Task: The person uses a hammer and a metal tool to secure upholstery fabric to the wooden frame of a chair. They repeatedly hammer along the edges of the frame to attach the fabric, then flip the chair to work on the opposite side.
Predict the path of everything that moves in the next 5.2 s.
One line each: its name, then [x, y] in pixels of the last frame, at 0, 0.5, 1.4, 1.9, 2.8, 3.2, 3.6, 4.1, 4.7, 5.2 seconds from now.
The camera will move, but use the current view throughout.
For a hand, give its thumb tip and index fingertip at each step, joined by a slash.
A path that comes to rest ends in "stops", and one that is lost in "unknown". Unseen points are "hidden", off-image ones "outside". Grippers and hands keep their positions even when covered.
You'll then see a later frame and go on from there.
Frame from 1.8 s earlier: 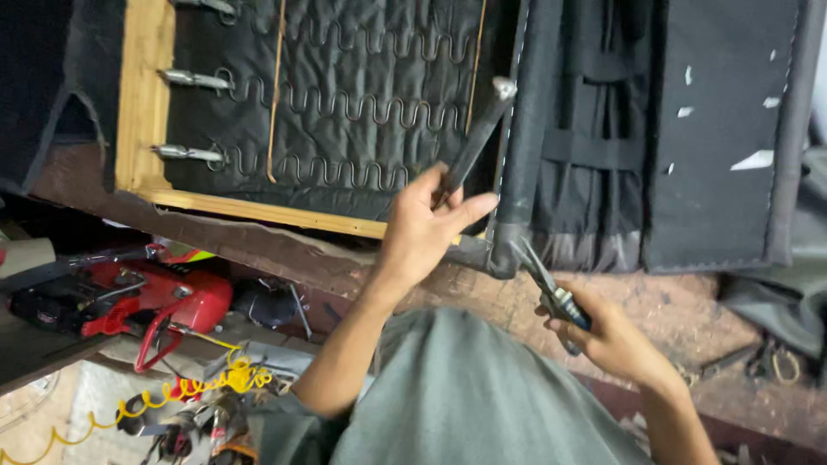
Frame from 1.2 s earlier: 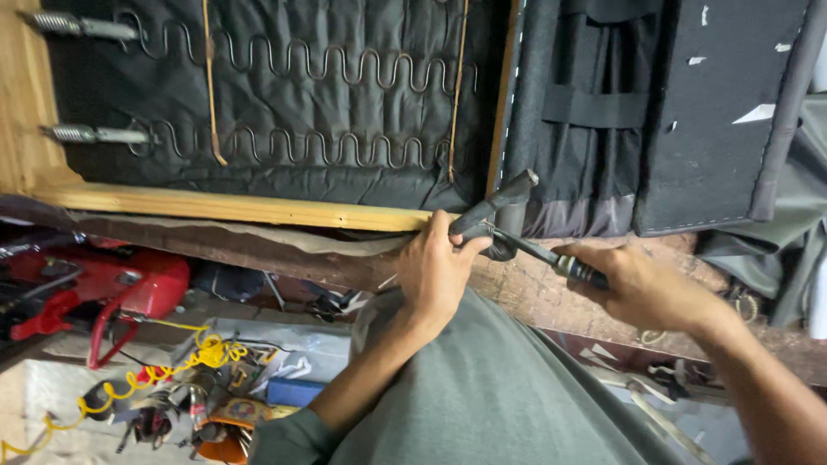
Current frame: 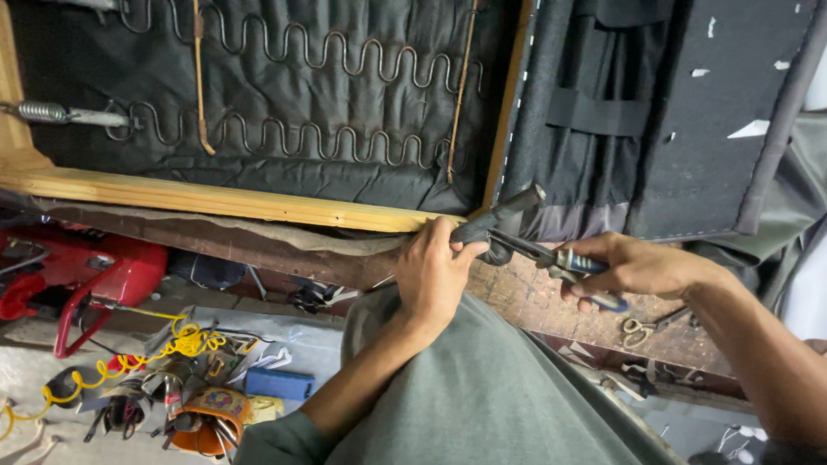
metal-handled screwdriver tool: [476, 227] [473, 225] [451, 225] [437, 172] [554, 129] [530, 91] [563, 114] [541, 136] [539, 112] [453, 105]
blue-handled needle-nose pliers: [563, 262] [557, 250] [581, 333] [557, 371] [607, 348] [614, 328] [680, 268] outside outside [808, 133]
left hand: [486, 244]/[456, 235] [485, 240]/[453, 235] [467, 240]/[432, 246] [452, 192]/[440, 182] [595, 135]/[554, 168] [567, 96]/[526, 132] [594, 124]/[550, 155] [573, 147]/[540, 175] [562, 130]/[536, 151] [483, 90]/[455, 123]
right hand: [568, 291]/[544, 271] [555, 269]/[541, 230] [564, 329]/[571, 310] [546, 377]/[546, 366] [586, 352]/[595, 330] [593, 338]/[603, 308] [649, 323]/[695, 243] [761, 116]/[759, 22] outside [770, 211]/[824, 89]

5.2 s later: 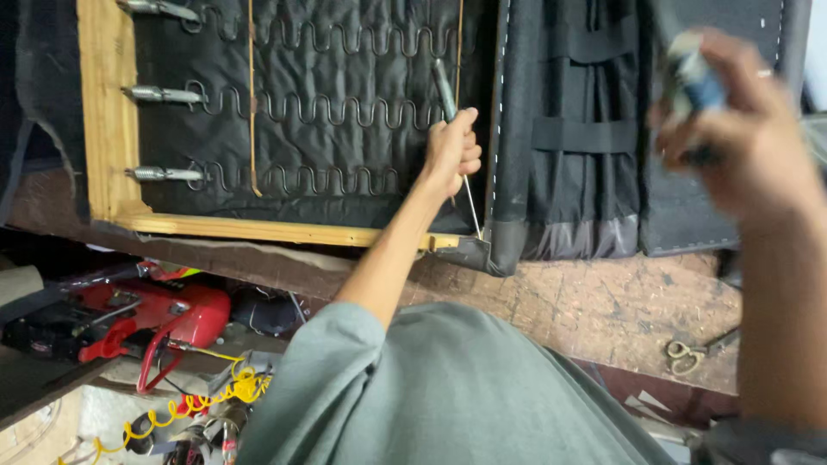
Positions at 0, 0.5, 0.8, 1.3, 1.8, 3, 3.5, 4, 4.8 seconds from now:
metal-handled screwdriver tool: [451, 119] [481, 104] [488, 120] [541, 194] [498, 133] [561, 341] [549, 329] [530, 356] [508, 374]
blue-handled needle-nose pliers: [691, 78] [634, 165] [639, 169] [679, 176] [733, 184] [717, 326] [663, 359] outside outside
left hand: [473, 106]/[454, 132] [511, 101]/[489, 135] [519, 125]/[499, 154] [567, 204]/[546, 216] [524, 147]/[508, 166] [573, 325]/[564, 313] [558, 320]/[553, 307] [539, 348]/[544, 337] [519, 370]/[522, 356]
right hand: [684, 136]/[694, 49] [632, 226]/[634, 150] [638, 237]/[645, 156] [668, 276]/[681, 189] [659, 257]/[668, 182] [664, 331]/[727, 308] [624, 368]/[681, 343] [538, 453]/outside [500, 454]/outside

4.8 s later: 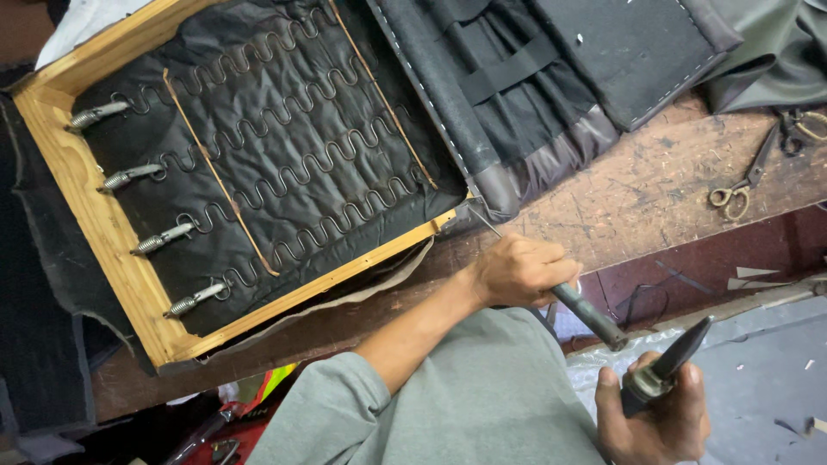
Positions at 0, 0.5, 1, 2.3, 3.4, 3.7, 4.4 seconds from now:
metal-handled screwdriver tool: [565, 294] [563, 299] [563, 292] [550, 303] [419, 190] [428, 193] [430, 196]
blue-handled needle-nose pliers: [650, 378] [643, 389] [639, 386] [672, 365] [530, 248] [521, 240] [562, 237]
left hand: [572, 286]/[567, 273] [574, 293]/[565, 281] [572, 277]/[560, 272] [548, 295]/[546, 288] [421, 200]/[408, 192] [424, 202]/[413, 197] [424, 202]/[415, 198]
right hand: [603, 372]/[696, 362] [598, 378]/[691, 371] [599, 382]/[680, 374] [619, 376]/[705, 356] [534, 274]/[526, 241] [526, 264]/[520, 230] [544, 247]/[545, 240]

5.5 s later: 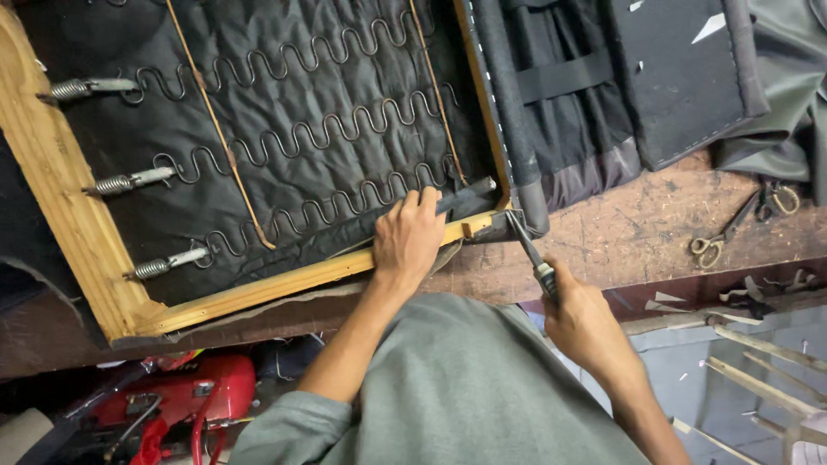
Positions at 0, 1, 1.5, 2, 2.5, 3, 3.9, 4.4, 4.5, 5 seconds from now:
metal-handled screwdriver tool: [450, 201] [455, 200] [456, 203] [460, 202] [463, 201] [459, 202] [458, 198] [459, 199] [470, 202] [504, 199]
blue-handled needle-nose pliers: [543, 270] [550, 255] [546, 270] [552, 248] [556, 259] [537, 272] [523, 268] [524, 276] [530, 282] [542, 288]
left hand: [443, 202]/[431, 200] [447, 214]/[436, 198] [450, 214]/[437, 202] [448, 213]/[438, 209] [457, 215]/[443, 203] [458, 212]/[444, 201] [454, 209]/[442, 197] [457, 204]/[443, 200] [475, 207]/[465, 195] [514, 221]/[512, 209]
right hand: [549, 297]/[545, 260] [551, 294]/[556, 246] [547, 296]/[555, 262] [564, 282]/[571, 259] [550, 277]/[556, 254] [538, 285]/[524, 289] [511, 274]/[507, 279] [512, 290]/[511, 280] [519, 300]/[509, 287] [532, 306]/[537, 284]

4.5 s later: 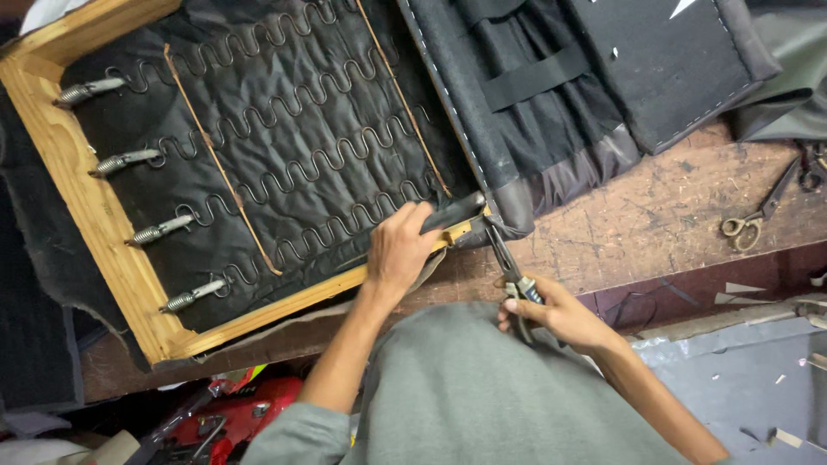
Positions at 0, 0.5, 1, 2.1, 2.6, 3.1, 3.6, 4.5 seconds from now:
metal-handled screwdriver tool: [439, 217] [475, 209] [478, 206] [475, 204] [470, 204] [466, 210] [461, 208] [393, 156]
blue-handled needle-nose pliers: [519, 287] [530, 291] [530, 290] [517, 290] [506, 293] [507, 283] [515, 283] [583, 277]
left hand: [444, 220]/[434, 210] [487, 229]/[485, 217] [491, 226]/[489, 219] [489, 225]/[487, 220] [485, 225]/[484, 220] [479, 229]/[481, 224] [475, 232]/[479, 226] [421, 164]/[408, 172]
right hand: [509, 306]/[501, 293] [520, 310]/[526, 288] [525, 307]/[527, 284] [518, 306]/[498, 296] [510, 304]/[489, 299] [507, 288]/[496, 295] [499, 284]/[509, 270] [573, 291]/[579, 273]

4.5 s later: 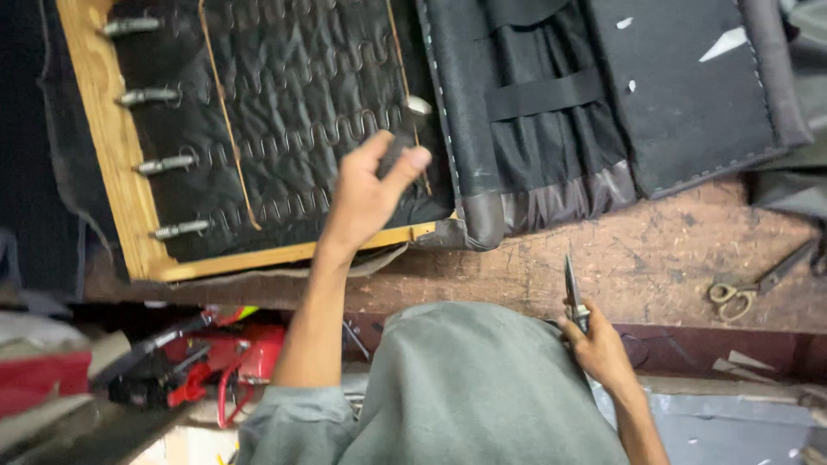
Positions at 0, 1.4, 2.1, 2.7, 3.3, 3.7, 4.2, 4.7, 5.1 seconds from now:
metal-handled screwdriver tool: [397, 149] [345, 176] [367, 157] [377, 149] [397, 143] [379, 141] [348, 146] [358, 145] [394, 157]
blue-handled needle-nose pliers: [576, 311] [624, 305] [616, 314] [612, 308] [600, 137] [411, 78] [475, 79] [455, 85] [417, 135]
left hand: [421, 160]/[410, 166] [368, 162]/[362, 190] [384, 139]/[378, 173] [396, 135]/[389, 167] [416, 126]/[413, 160] [393, 124]/[401, 158] [365, 129]/[362, 160] [377, 128]/[372, 160] [409, 139]/[413, 170]
right hand: [562, 322]/[573, 307] [611, 314]/[625, 302] [604, 322]/[623, 310] [600, 319]/[613, 309] [586, 186]/[576, 90] [439, 128]/[376, 53] [490, 132]/[448, 54] [471, 134]/[434, 52] [461, 156]/[422, 91]

